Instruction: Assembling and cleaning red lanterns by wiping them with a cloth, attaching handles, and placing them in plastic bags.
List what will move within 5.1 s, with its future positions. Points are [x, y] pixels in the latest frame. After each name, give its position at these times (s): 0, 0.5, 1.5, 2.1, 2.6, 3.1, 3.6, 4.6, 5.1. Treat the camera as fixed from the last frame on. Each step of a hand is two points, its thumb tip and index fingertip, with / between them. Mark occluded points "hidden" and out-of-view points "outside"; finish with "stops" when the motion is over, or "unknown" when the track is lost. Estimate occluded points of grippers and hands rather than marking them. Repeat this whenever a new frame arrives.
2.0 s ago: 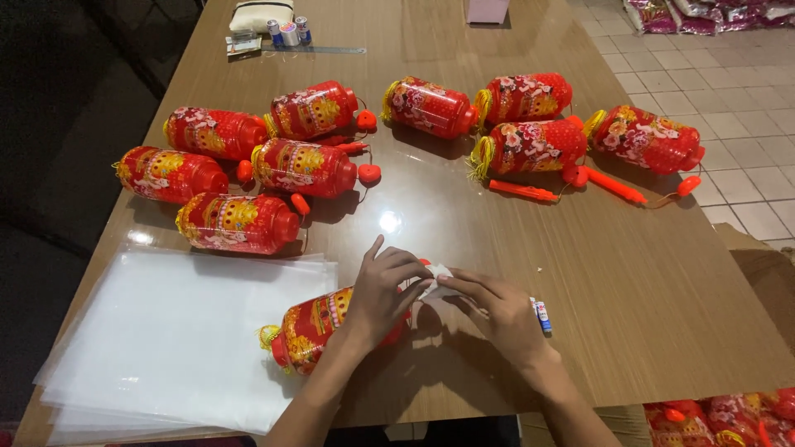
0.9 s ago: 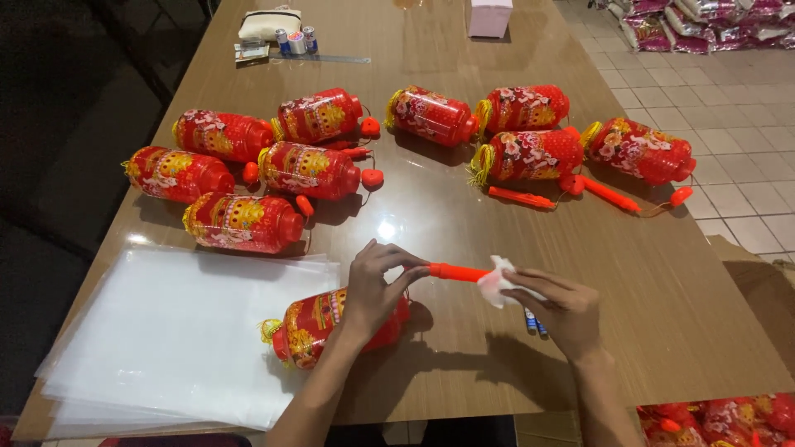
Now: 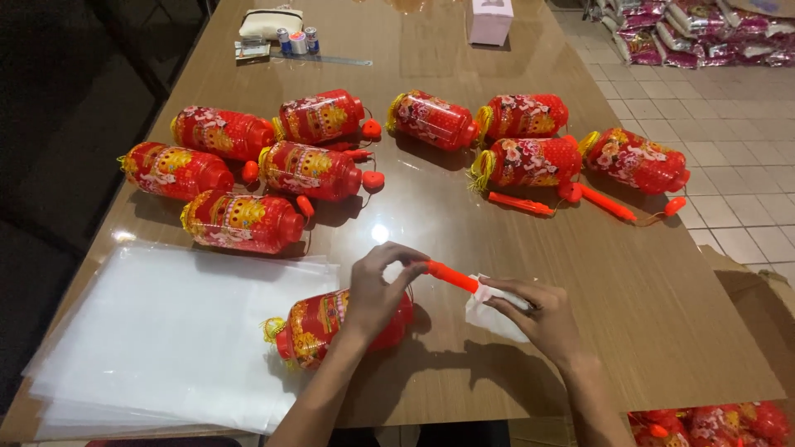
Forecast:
orange-red lantern handle tube: [460, 281] [458, 282] [466, 272] [475, 295] [476, 289] [479, 293] [474, 292] [474, 291] [522, 284]
orange-red handle cap: [429, 264] [427, 267] [423, 272] [435, 291] [436, 290] [437, 290] [435, 289] [434, 279] [436, 269]
white wiping tissue: [496, 309] [485, 300] [447, 283] stops
left hand: [429, 262]/[429, 260] [441, 290]/[449, 273] [426, 280]/[420, 273] [440, 296]/[432, 293] [440, 296]/[432, 287] [441, 296]/[432, 290] [436, 295]/[434, 286] [444, 297]/[439, 282] [438, 292]/[439, 264]
right hand: [488, 299]/[481, 280] [477, 297]/[472, 278] [482, 301]/[495, 241] [479, 302]/[468, 286] [485, 301]/[487, 287] [485, 302]/[481, 289] [482, 301]/[474, 280] [473, 301]/[481, 285] [505, 287]/[529, 283]

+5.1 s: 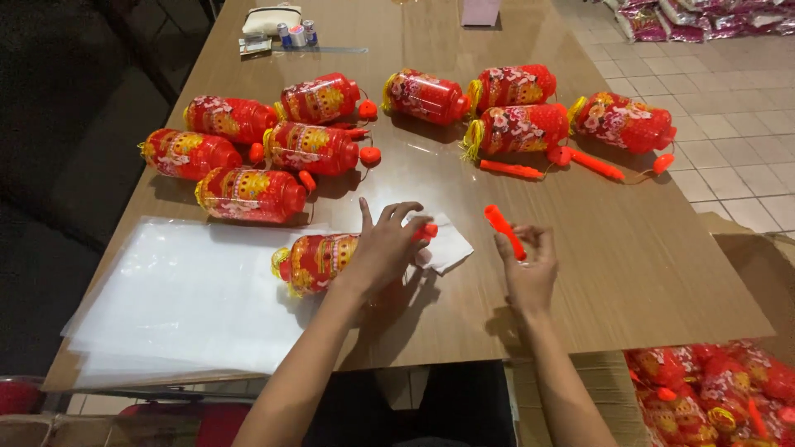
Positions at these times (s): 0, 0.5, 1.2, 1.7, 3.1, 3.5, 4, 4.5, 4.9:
red lantern with yellow tassel: [335, 263] [335, 263] [335, 263] [335, 263] [335, 263] [335, 263] [335, 263] [329, 281] [326, 282]
orange-red lantern handle tube: [506, 232] [425, 286] [428, 287] [426, 283] [438, 285] [511, 233] [485, 250] [471, 263] [466, 263]
orange-red handle cap: [430, 230] [456, 227] [456, 227] [456, 227] [456, 227] [456, 230] [455, 235] [450, 260] [447, 261]
blue and white AA battery: hidden [517, 276] [492, 259] [431, 264] hidden hidden hidden hidden hidden
blue and white AA battery: [529, 277] [529, 277] [529, 277] [529, 277] [441, 274] [515, 212] hidden hidden hidden
left hand: [429, 245]/[429, 220] [424, 273]/[437, 266] [430, 287]/[436, 285] [427, 288]/[432, 279] [437, 292]/[444, 281] [454, 229]/[466, 211] [462, 243]/[462, 223] [446, 268]/[450, 250] [448, 266]/[452, 252]
right hand: [489, 235]/[512, 231] [448, 291]/[459, 273] [492, 254]/[499, 247] [435, 272]/[436, 266] [444, 282]/[439, 272] [516, 217]/[511, 212] [467, 250]/[480, 231] [462, 268]/[460, 255] [459, 268]/[455, 254]

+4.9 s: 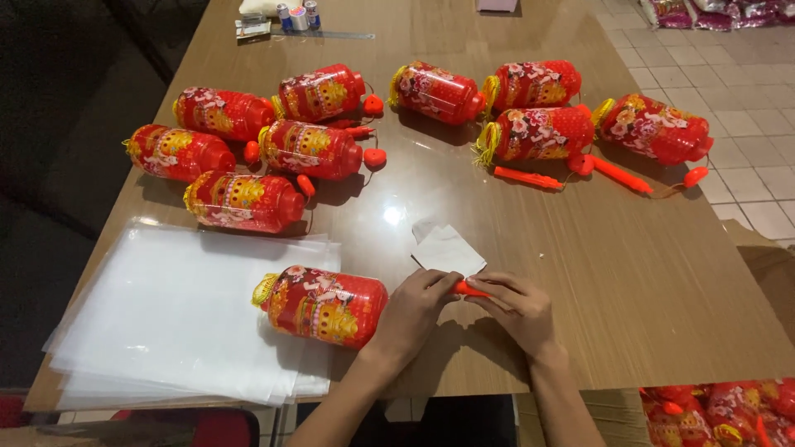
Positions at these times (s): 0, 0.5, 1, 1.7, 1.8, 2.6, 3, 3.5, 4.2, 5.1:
red lantern with yellow tassel: [324, 305] [330, 307] [332, 309] [328, 318] [327, 318] [326, 322] [326, 322] [324, 327] stops
orange-red lantern handle tube: [478, 291] [497, 294] [494, 288] [494, 277] [493, 280] [489, 283] [490, 284] [496, 283] [491, 279] [487, 273]
orange-red handle cap: [457, 287] [473, 289] [466, 281] [461, 269] [462, 272] [456, 271] [458, 274] [464, 275] [461, 273] [463, 269]
left hand: [458, 292]/[463, 277] [464, 294]/[473, 277] [463, 283]/[470, 268] [462, 278]/[469, 260] [462, 277]/[470, 258] [456, 277]/[460, 260] [459, 281]/[465, 262] [465, 284]/[471, 268] [457, 277]/[467, 261] [456, 280]/[467, 263]
right hand: [471, 295]/[467, 282] [480, 295]/[483, 284] [477, 288]/[485, 277] [477, 292]/[490, 263] [480, 286]/[490, 270] [492, 284]/[495, 288] [483, 288]/[488, 293] [496, 281]/[491, 278] [485, 278]/[481, 269] [484, 271]/[478, 279]

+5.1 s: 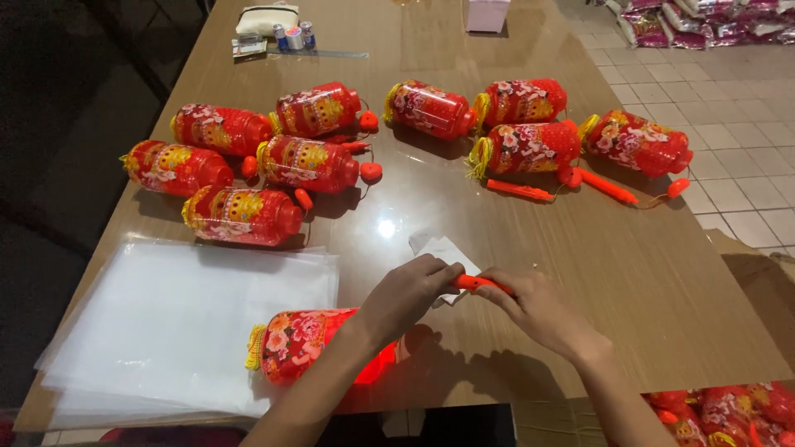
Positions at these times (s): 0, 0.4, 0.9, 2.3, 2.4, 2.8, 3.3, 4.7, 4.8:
red lantern with yellow tassel: [323, 346] [320, 345] [353, 329] [399, 303] stops
orange-red lantern handle tube: [482, 284] [484, 291] [485, 300] [480, 287] stops
orange-red handle cap: [458, 281] [461, 287] [470, 288] [477, 262] stops
left hand: [451, 291]/[462, 275] [448, 299]/[462, 274] [347, 379]/[347, 283] [388, 315]/[387, 281] stops
right hand: [479, 282]/[473, 291] [480, 293]/[474, 308] [487, 301]/[469, 317] [484, 282]/[461, 294] [485, 282]/[462, 294] [481, 285]/[462, 297] stops

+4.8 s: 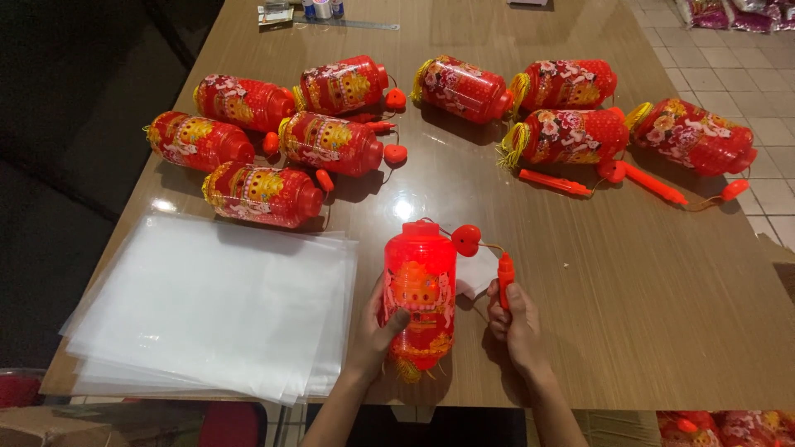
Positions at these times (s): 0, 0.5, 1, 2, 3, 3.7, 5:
red lantern with yellow tassel: [419, 297] [418, 296] [419, 297] [388, 285] [375, 297] stops
orange-red lantern handle tube: [507, 286] [506, 285] [506, 286] [516, 294] [501, 312] [502, 297] [502, 292]
orange-red handle cap: [506, 261] [504, 260] [506, 264] [481, 277] [479, 310] [475, 294] [472, 287]
left hand: [410, 309]/[407, 270] [409, 309]/[406, 269] [410, 307]/[404, 264] [416, 333]/[422, 246] [493, 319]/[466, 301] [489, 306]/[464, 289] [484, 299]/[464, 287]
right hand: [513, 286]/[490, 299] [511, 286]/[491, 299] [509, 287]/[492, 299] [504, 302]/[501, 277] [500, 315]/[492, 307] [510, 301]/[506, 293] [501, 301]/[502, 283]

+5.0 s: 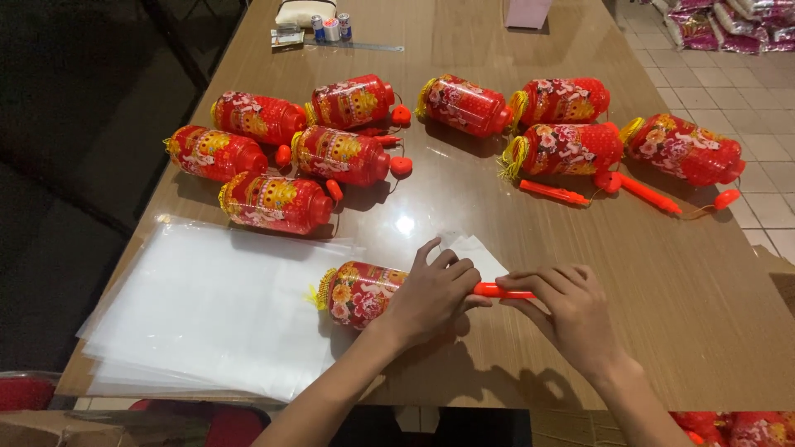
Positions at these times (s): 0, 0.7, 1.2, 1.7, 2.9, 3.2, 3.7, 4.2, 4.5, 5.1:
orange-red lantern handle tube: [506, 292] [508, 292] [505, 296] [499, 290] [468, 272] [471, 281] [471, 282] [477, 278] [477, 279] [553, 292]
orange-red handle cap: [477, 288] [478, 292] [477, 291] [509, 267] stops
blue and white AA battery: hidden hidden hidden hidden [543, 295] [544, 316] [549, 314] [555, 319] [556, 314] hidden
blue and white AA battery: hidden hidden hidden hidden [577, 291] [578, 291] [580, 290] [546, 303] [550, 302] hidden
left hand: [488, 299]/[469, 288] [492, 305]/[464, 292] [483, 302]/[481, 280] [490, 292]/[487, 277] [456, 274]/[449, 255] [464, 280]/[457, 261] [464, 281]/[458, 265] [465, 280]/[457, 263] [466, 280]/[458, 264] [516, 325]/[501, 284]
right hand: [504, 299]/[506, 283] [501, 298]/[505, 290] [505, 300]/[514, 270] [525, 295]/[520, 279] [549, 289]/[552, 285] [548, 300]/[550, 295] [567, 293]/[565, 295] [546, 325]/[554, 322] [550, 318]/[543, 297] [557, 297]/[553, 285]

